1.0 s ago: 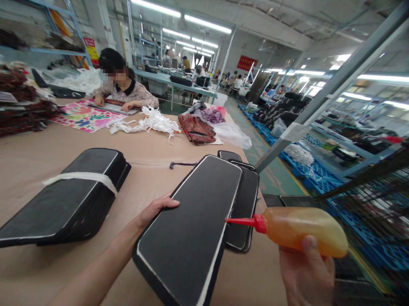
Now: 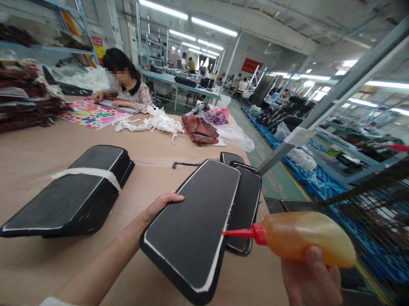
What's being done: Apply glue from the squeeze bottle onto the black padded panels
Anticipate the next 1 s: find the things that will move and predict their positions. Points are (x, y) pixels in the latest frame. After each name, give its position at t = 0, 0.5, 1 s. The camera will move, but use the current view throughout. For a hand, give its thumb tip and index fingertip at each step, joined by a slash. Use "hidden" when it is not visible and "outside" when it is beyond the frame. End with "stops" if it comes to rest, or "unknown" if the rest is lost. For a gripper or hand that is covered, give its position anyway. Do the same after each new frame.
black padded panel with white edging: (196, 223) (196, 220) (194, 215)
right hand: (309, 243)/(313, 229) (308, 248)/(312, 231) (303, 248)/(305, 232)

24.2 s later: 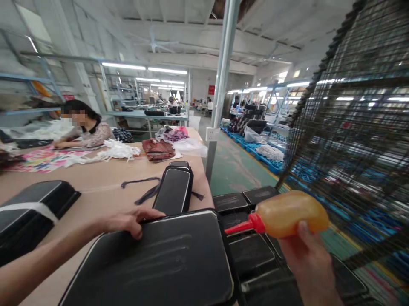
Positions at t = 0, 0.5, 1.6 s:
amber glue squeeze bottle with red nozzle: (288, 215) (188, 174) (172, 168)
black padded panel with white edging: (157, 265) hidden (67, 223)
right hand: (298, 219)/(296, 206) (187, 174)/(196, 162) (173, 169)/(177, 157)

